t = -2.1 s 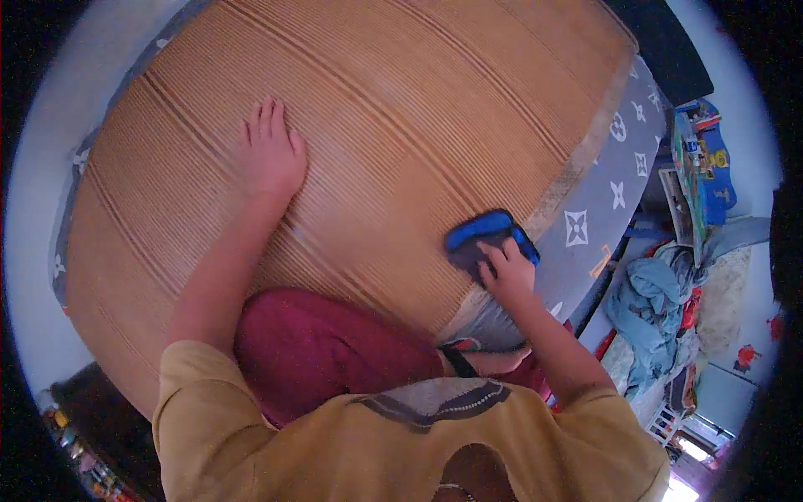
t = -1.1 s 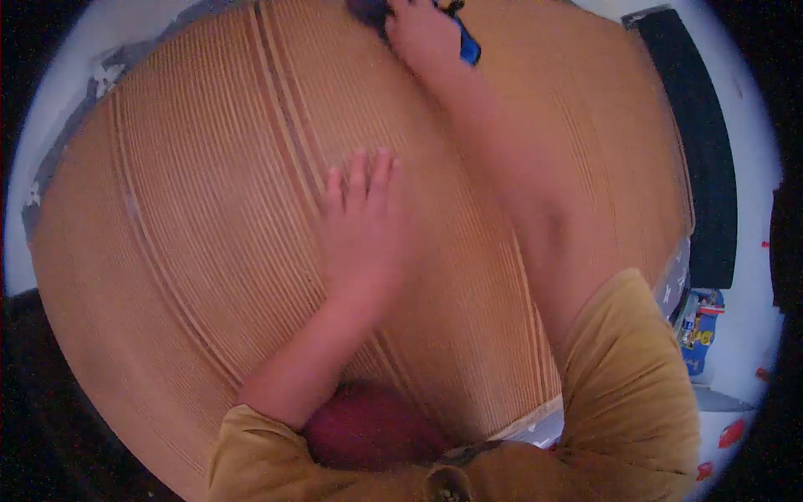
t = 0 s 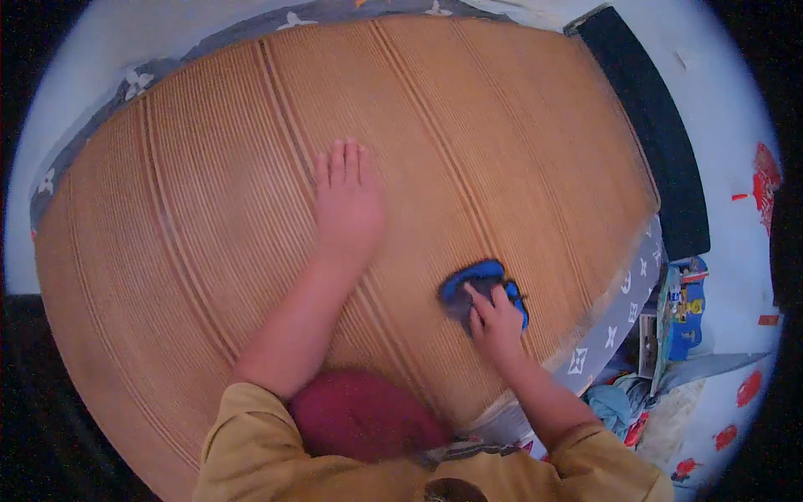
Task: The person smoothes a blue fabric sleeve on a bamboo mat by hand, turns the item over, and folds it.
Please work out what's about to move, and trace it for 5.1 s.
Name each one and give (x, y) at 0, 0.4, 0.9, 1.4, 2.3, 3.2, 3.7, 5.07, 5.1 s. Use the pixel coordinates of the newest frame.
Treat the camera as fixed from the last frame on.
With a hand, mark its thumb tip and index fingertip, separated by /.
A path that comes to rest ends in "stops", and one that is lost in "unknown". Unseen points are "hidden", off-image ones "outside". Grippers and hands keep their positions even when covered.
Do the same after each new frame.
blue and gray cloth: (483, 296) (383, 87) (376, 58) (478, 299) (386, 48) (489, 333) (422, 188) (463, 294) (454, 280)
left hand: (372, 185)/(355, 147) (367, 196)/(351, 158) (372, 195)/(357, 152) (370, 186)/(354, 146) (373, 193)/(361, 155) (372, 174)/(360, 135) (357, 180)/(342, 132) (348, 162)/(324, 117) (347, 162)/(324, 116)
right hand: (474, 312)/(468, 286) (370, 86)/(367, 78) (365, 61)/(366, 53) (473, 326)/(465, 302) (366, 45)/(372, 41) (483, 355)/(477, 332) (405, 202)/(395, 176) (454, 312)/(444, 287) (449, 299)/(439, 272)

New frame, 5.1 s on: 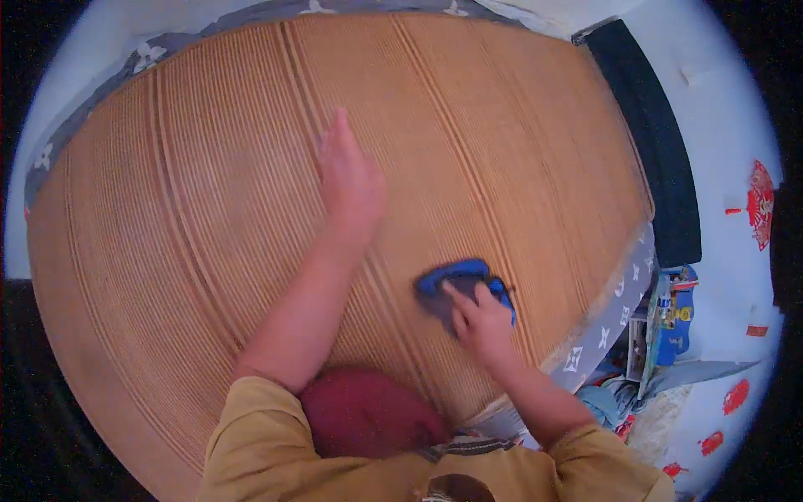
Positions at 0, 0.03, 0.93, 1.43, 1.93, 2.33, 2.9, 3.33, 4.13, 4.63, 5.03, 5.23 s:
blue and gray cloth: (464, 294) (456, 279) (433, 218) (460, 293) (364, 66) (357, 66) (479, 345) (438, 237) (401, 136) (492, 374) (447, 248) (409, 142)
left hand: (357, 158)/(336, 111) (356, 158)/(336, 110) (360, 157)/(332, 113) (353, 159)/(325, 109) (351, 170)/(323, 110) (339, 171)/(316, 114) (339, 151)/(321, 104) (338, 163)/(321, 111) (342, 153)/(330, 107) (344, 142)/(338, 99) (345, 153)/(334, 111) (351, 159)/(335, 111)
right hand: (455, 311)/(446, 286) (450, 298)/(441, 272) (424, 243)/(417, 214) (453, 313)/(443, 288) (344, 63)/(349, 57) (340, 72)/(341, 66) (471, 365)/(468, 341) (427, 251)/(415, 224) (390, 146)/(387, 126) (479, 391)/(483, 370) (433, 261)/(424, 236) (388, 146)/(384, 127)

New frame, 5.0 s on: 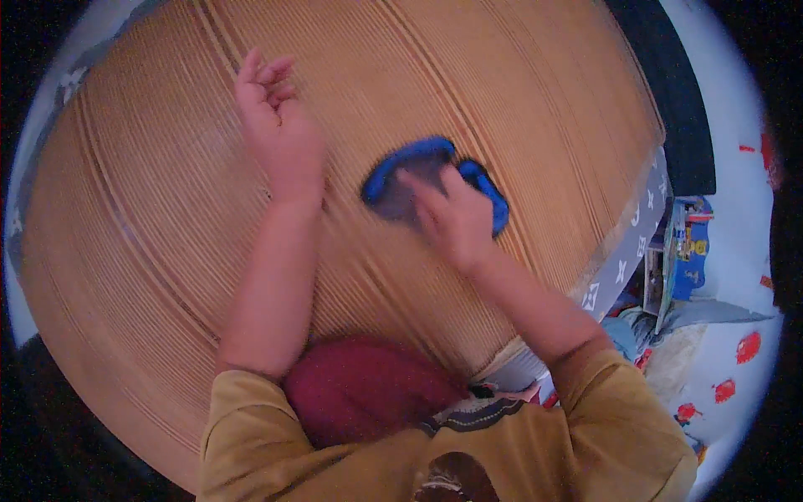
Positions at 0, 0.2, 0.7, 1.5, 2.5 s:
blue and gray cloth: (432, 186) (367, 69) outside (476, 301) (342, 25)
right hand: (417, 203)/(401, 175) (342, 78)/(334, 58) outside (471, 320)/(459, 296) (326, 34)/(329, 20)

